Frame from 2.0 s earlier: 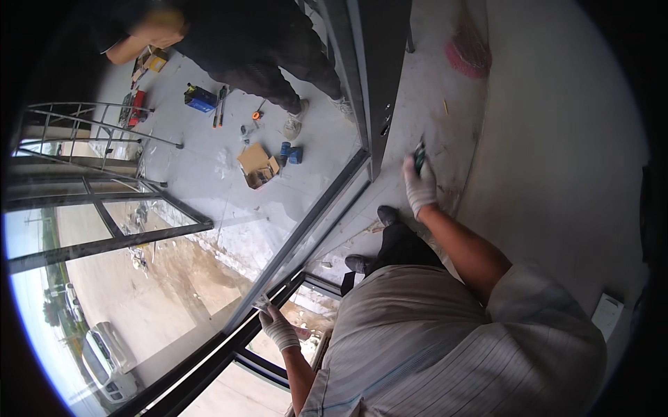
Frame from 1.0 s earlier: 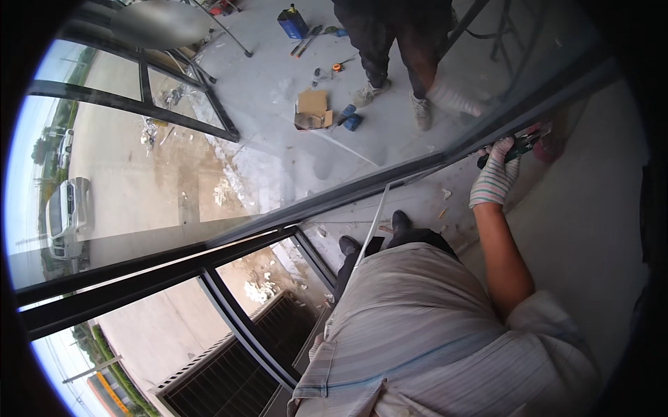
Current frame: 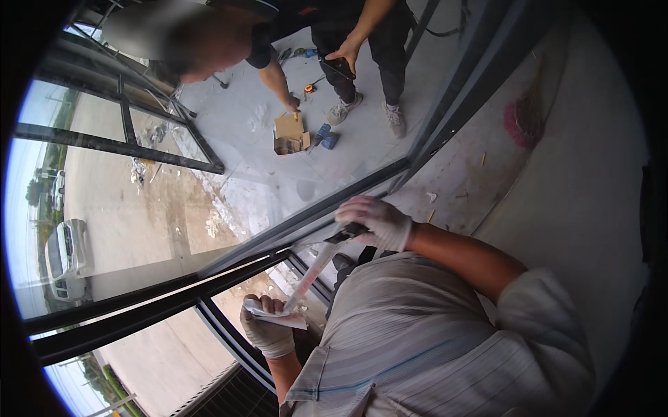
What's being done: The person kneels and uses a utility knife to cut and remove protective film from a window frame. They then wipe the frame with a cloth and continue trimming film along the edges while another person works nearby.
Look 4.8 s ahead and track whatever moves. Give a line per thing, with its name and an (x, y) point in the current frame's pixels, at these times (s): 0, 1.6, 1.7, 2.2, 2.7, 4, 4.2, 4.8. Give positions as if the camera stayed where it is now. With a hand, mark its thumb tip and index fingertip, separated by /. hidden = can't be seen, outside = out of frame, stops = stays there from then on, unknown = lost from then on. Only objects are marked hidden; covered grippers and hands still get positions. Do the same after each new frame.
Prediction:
green utility knife: (347, 232) (333, 273) (294, 280) (218, 330) (106, 392) hidden hidden hidden
crumpled white protective film: (297, 295) (295, 248) (257, 265) (199, 292) (126, 324) hidden hidden hidden
left hand: (245, 308)/(255, 301) (287, 251)/(288, 246) (259, 269)/(265, 255) (216, 328)/(182, 276) (142, 346)/(122, 318) unknown
right hand: (355, 240)/(344, 220) (322, 292)/(326, 268) (284, 298)/(283, 281) (182, 317)/(186, 311) (128, 416)/(119, 383) unknown

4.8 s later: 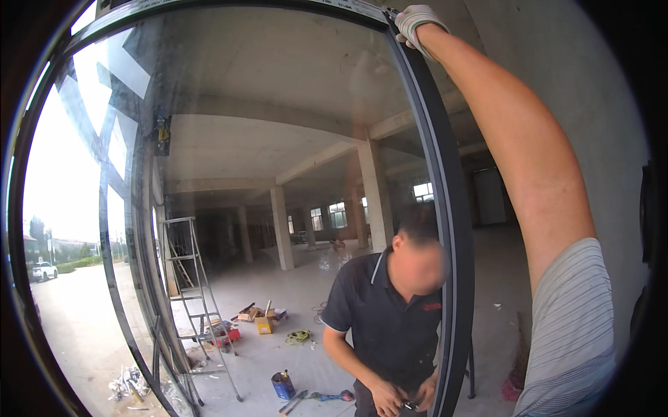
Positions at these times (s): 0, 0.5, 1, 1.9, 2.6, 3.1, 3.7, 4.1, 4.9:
green utility knife: (396, 17) (401, 16) (418, 21) hidden (81, 29) (86, 27) (81, 32) (78, 32) hidden
right hand: (395, 17)/(396, 27) (410, 19)/(414, 24) (424, 19)/(424, 28) unknown

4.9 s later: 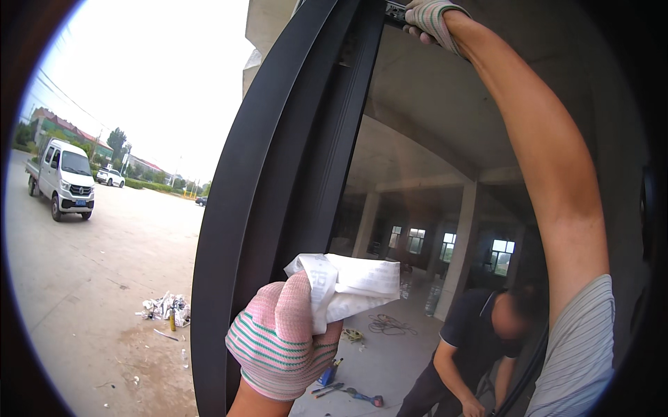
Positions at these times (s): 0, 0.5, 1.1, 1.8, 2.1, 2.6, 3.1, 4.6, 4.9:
green utility knife: (401, 10) (416, 28) (421, 33) (435, 27) (441, 24) (450, 20) (404, 3) hidden hidden
long printed protective film strip: (504, 70) (504, 70) (504, 70) (504, 70) (504, 70) (504, 70) (504, 70) (483, 53) (485, 53)
left hand: (335, 308)/(312, 273) (330, 311)/(308, 278) (328, 314)/(307, 282) (336, 313)/(313, 280) (330, 314)/(310, 280) (327, 315)/(309, 280) (336, 323)/(323, 286) (327, 323)/(328, 285) (321, 329)/(323, 292)
right hand: (402, 13)/(399, 20) (424, 34)/(422, 18) (426, 39)/(416, 24) (426, 36)/(421, 29) (421, 31)/(417, 26) (451, 28)/(458, 23) (393, 14)/(408, 15) (409, 7)/(418, 7) (414, 8)/(428, 14)

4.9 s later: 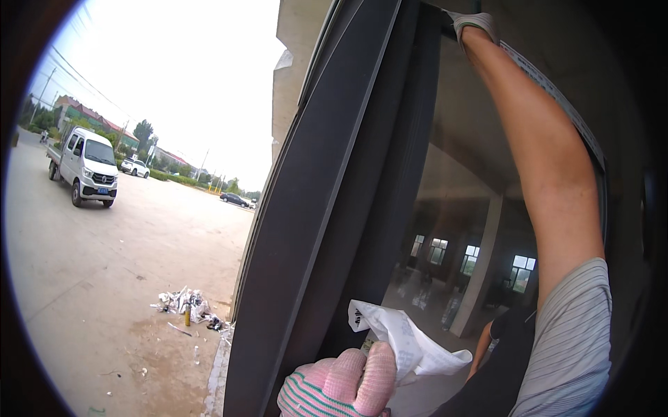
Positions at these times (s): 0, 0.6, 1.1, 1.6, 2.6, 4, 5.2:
green utility knife: hidden (589, 68) hidden hidden hidden (572, 360) (570, 398)
crumpled white protective film: (405, 341) (402, 342) (386, 346) (330, 312) hidden (585, 328) outside
long printed protective film strip: (532, 71) (535, 62) (593, 142) (605, 195) (609, 254) (583, 245) hidden
dark-framed glass door: (491, 245) (491, 245) (491, 245) (491, 245) (491, 245) (517, 260) (482, 397)
left hand: (372, 374)/(382, 340) (372, 365)/(377, 345) (364, 361)/(374, 343) (315, 338)/(311, 308) unknown
right hand: (463, 16)/(476, 24) (568, 67)/(570, 80) (636, 204)/(633, 212) (628, 281)/(624, 287) (603, 363)/(600, 367) (566, 358)/(564, 366) (561, 397)/(553, 404)

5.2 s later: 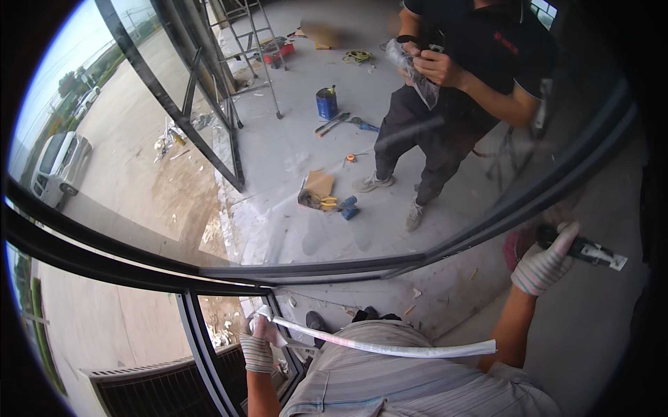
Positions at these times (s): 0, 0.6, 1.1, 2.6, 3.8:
green utility knife: (584, 249) (403, 308) (380, 314) (274, 308) (305, 295)
crumpled white protective film: (265, 321) (290, 286) (251, 293) (274, 316) (273, 321)
long printed protective film strip: (381, 348) (398, 338) (359, 321) hidden hidden
left hand: (260, 318)/(260, 312) (290, 289)/(292, 287) (250, 294)/(253, 288) (282, 317)/(283, 315) (258, 320)/(259, 320)
right hand: (573, 228)/(558, 225) (384, 313)/(370, 307) (372, 323)/(356, 310) (276, 314)/(263, 303) (305, 296)/(311, 298)

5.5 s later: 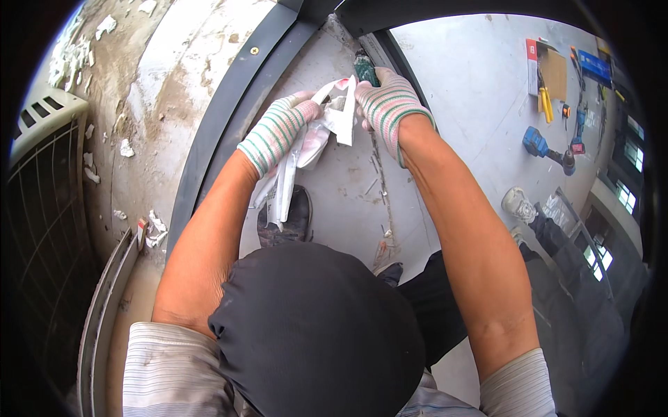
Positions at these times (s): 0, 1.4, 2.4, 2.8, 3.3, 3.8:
green utility knife: (365, 70) (365, 67) (403, 92) (408, 90) (409, 84) (402, 78)
crumpled white protective film: (315, 133) (315, 125) (319, 119) (341, 119) (347, 127) (346, 123)
left hand: (320, 109)/(329, 102) (313, 109)/(324, 102) (314, 99)/(328, 100) (337, 84)/(330, 119) (354, 98)/(347, 108) (352, 93)/(348, 104)
right hand: (359, 85)/(364, 84) (361, 79)/(366, 82) (412, 113)/(414, 101) (412, 109)/(428, 92) (412, 106)/(426, 85) (411, 109)/(414, 75)

